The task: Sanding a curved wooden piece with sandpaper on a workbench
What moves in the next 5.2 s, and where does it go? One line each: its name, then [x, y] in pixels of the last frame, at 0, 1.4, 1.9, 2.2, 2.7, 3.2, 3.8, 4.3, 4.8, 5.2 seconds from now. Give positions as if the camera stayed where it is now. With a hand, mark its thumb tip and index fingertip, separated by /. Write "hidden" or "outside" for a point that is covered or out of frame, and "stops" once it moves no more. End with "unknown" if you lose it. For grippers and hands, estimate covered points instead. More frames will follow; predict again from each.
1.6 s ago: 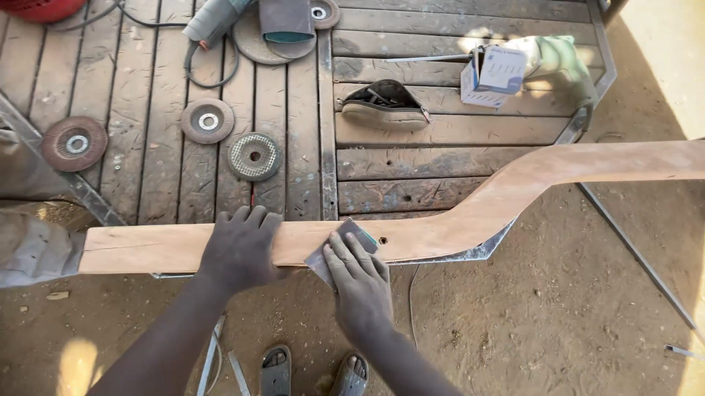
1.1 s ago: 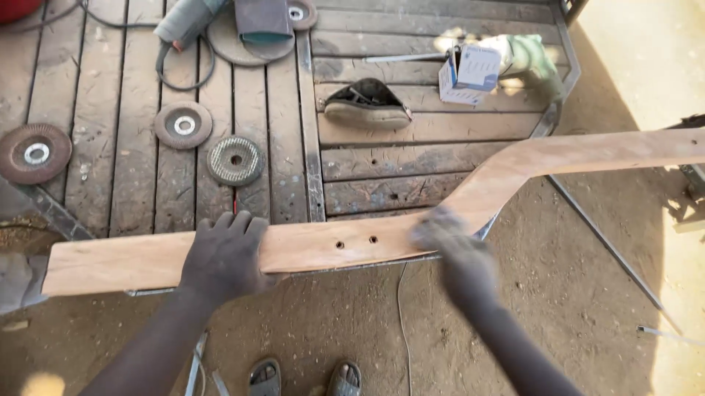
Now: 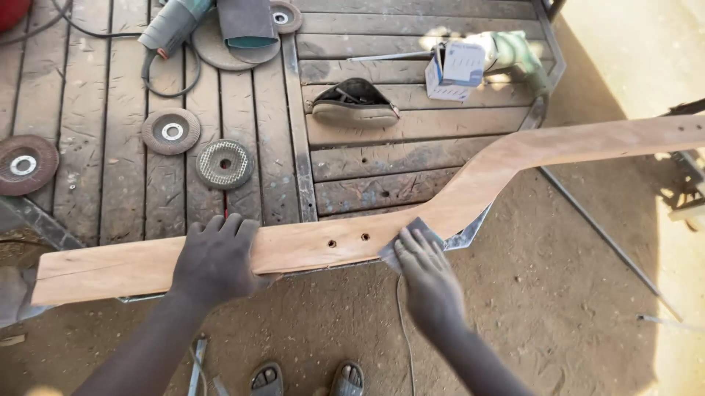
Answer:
long curved wooden piece: [477, 184] [478, 183] [483, 172] [481, 171] [482, 175] [473, 176] [378, 207] [338, 201] [304, 199] [351, 185]
folded piece of sandpaper: [411, 243] [435, 224] [467, 198] [406, 226] [437, 220] [334, 214] [238, 235] [54, 266] [87, 255] [238, 256]
left hand: [275, 276]/[253, 224] [268, 269]/[255, 223] [272, 271]/[253, 222] [270, 274]/[253, 223] [273, 277]/[254, 224] [270, 275]/[253, 223] [149, 282]/[145, 229] [68, 304]/[58, 249] [60, 306]/[59, 247] [86, 310]/[75, 247]
right hand: [417, 247]/[405, 234] [433, 227]/[428, 209] [449, 217]/[447, 200] [407, 248]/[396, 230] [414, 236]/[407, 220] [324, 233]/[320, 212] [237, 265]/[229, 240] [56, 296]/[37, 267] [73, 282]/[56, 255] [234, 281]/[225, 257]

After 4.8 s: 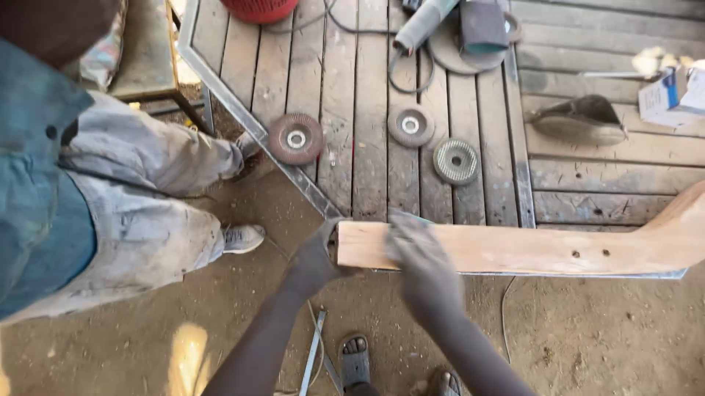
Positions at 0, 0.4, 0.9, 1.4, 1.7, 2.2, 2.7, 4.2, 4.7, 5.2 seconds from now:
long curved wooden piece: [683, 222] [704, 214] outside outside outside [700, 171] [680, 169] [656, 168] outside outside
folded piece of sandpaper: [408, 231] [515, 255] [483, 255] [623, 252] [647, 244] [614, 156] [613, 153] [552, 187] [672, 156] outside
left hand: [359, 268]/[350, 217] [363, 274]/[350, 219] [361, 277]/[348, 224] [375, 281]/[349, 226] [372, 278]/[345, 240] [354, 216]/[357, 253] [363, 263]/[341, 223] [353, 265]/[344, 228] [427, 255]/[393, 197] [632, 190]/[617, 161]
right hand: [392, 251]/[382, 227] [509, 276]/[499, 252] [491, 279]/[469, 259] [602, 267]/[611, 246] [621, 253]/[630, 229] [589, 172]/[596, 148] [586, 175]/[591, 150] [537, 209]/[518, 194] [665, 172]/[637, 174] outside

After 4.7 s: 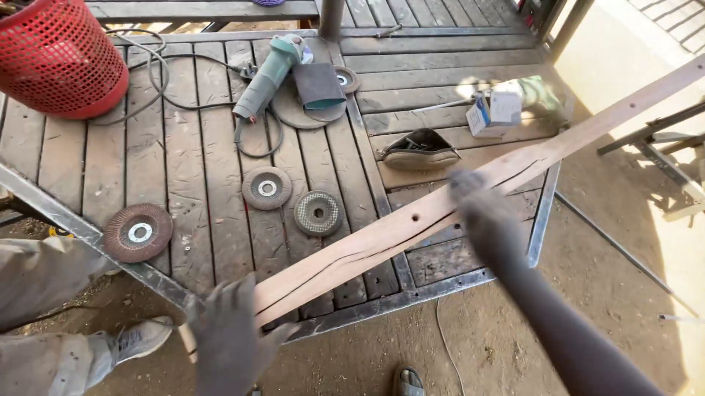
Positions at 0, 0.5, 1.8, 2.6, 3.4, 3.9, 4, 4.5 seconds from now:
long curved wooden piece: [507, 172] [527, 154] [522, 163] [533, 161] [523, 161] [528, 162] stops
folded piece of sandpaper: [466, 185] [546, 152] [559, 149] [568, 152] [569, 146] [571, 155] [539, 177] [540, 153]
left hand: [299, 327]/[251, 275] [463, 213]/[446, 189] [488, 214]/[467, 184] [493, 211]/[467, 183] [480, 212]/[465, 184] [479, 207]/[465, 184] [475, 205]/[465, 185] [487, 209]/[468, 181]
right hand: [464, 200]/[449, 204] [539, 168]/[535, 156] [550, 169]/[545, 150] [569, 166]/[562, 157] [562, 168]/[554, 149] [557, 178]/[549, 168] [538, 194]/[529, 180] [547, 164]/[533, 158]

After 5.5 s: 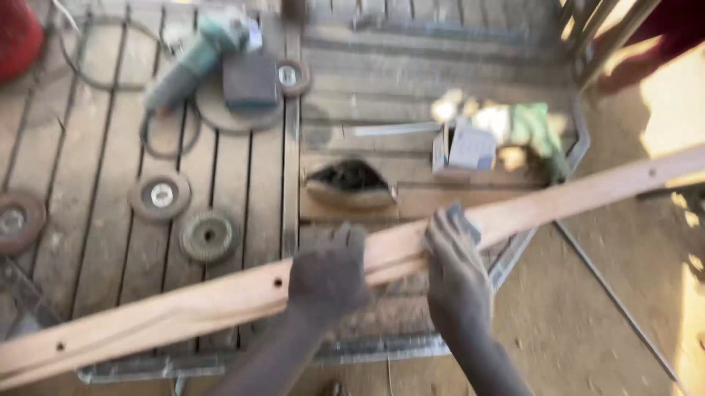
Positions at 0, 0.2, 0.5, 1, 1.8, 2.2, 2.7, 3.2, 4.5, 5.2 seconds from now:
long curved wooden piece: [408, 244] [415, 249] [415, 247] [416, 243] [439, 242] [443, 236] [459, 239] [462, 227] [397, 223] [395, 218]
folded piece of sandpaper: [456, 227] [457, 225] [455, 226] [460, 226] [401, 246] [484, 222] [520, 218] [530, 210] [457, 222] [585, 239]
left hand: [378, 280]/[360, 247] [360, 278]/[359, 253] [373, 282]/[363, 251] [381, 283]/[363, 252] [394, 276]/[363, 254] [377, 285]/[362, 254] [370, 281]/[360, 244] [389, 278]/[388, 228] [359, 235]/[364, 207] [357, 235]/[361, 205]
right hand: [448, 243]/[441, 220] [438, 244]/[426, 227] [434, 248]/[428, 231] [423, 255]/[414, 246] [402, 273]/[378, 251] [472, 249]/[471, 224] [508, 226]/[504, 205] [507, 222]/[506, 203] [456, 236]/[453, 213] [555, 257]/[550, 235]

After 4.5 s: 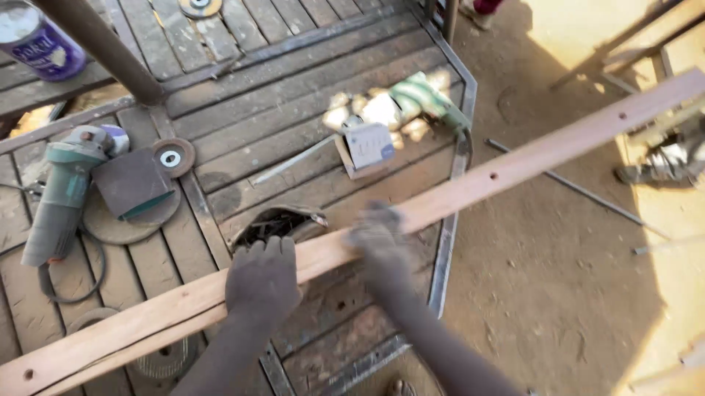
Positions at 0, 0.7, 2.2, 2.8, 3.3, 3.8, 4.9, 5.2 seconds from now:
long curved wooden piece: [322, 253] [318, 249] [335, 250] [339, 248] [342, 246] [342, 248] [319, 262] [303, 263]
folded piece of sandpaper: [374, 223] [483, 186] [414, 197] [416, 221] [470, 206] [433, 206] [459, 180] [342, 244]
left hand: [293, 282]/[283, 256] [291, 282]/[280, 254] [342, 243]/[296, 242] [344, 263]/[318, 230] [339, 271]/[320, 232] [342, 270]/[314, 238] [272, 276]/[275, 271] [282, 277]/[277, 269]
right hand: [379, 236]/[368, 216] [467, 212]/[456, 194] [417, 189]/[426, 154] [425, 238]/[400, 212] [466, 200]/[452, 192] [423, 206]/[410, 186] [452, 187]/[449, 174] [350, 242]/[352, 226]

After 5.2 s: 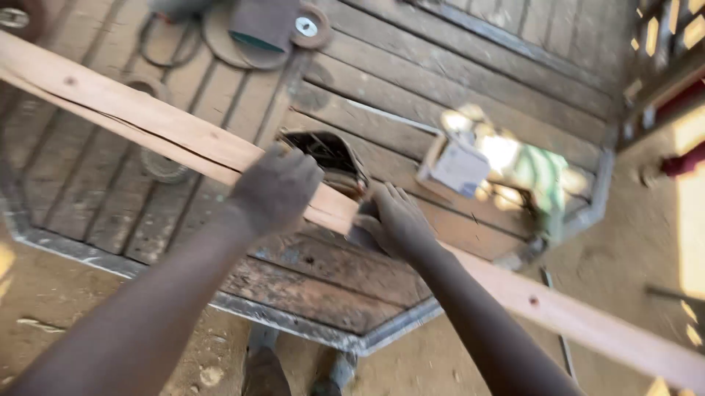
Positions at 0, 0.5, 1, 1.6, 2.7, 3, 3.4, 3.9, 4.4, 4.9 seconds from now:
long curved wooden piece: [328, 207] [334, 207] [333, 209] [329, 204] [351, 220] [346, 215] [347, 215] [438, 251] [472, 258] [475, 268]
folded piece of sandpaper: [369, 225] [409, 234] [404, 239] [492, 282] [400, 219] [599, 322] [570, 292] [557, 288] outside outside
left hand: [304, 200]/[306, 190] [306, 204]/[306, 186] [302, 204]/[303, 185] [303, 188]/[303, 187] [300, 196]/[311, 187] [300, 199]/[314, 184] [438, 284]/[453, 242] [533, 307]/[545, 284] [528, 318]/[531, 284] [522, 311]/[524, 284]
right hand: [376, 231]/[391, 222] [402, 231]/[420, 229] [390, 223]/[405, 222] [463, 265]/[481, 265] [403, 219]/[410, 220] [616, 319]/[613, 318] [579, 288]/[574, 279] [560, 283]/[568, 278] outside outside

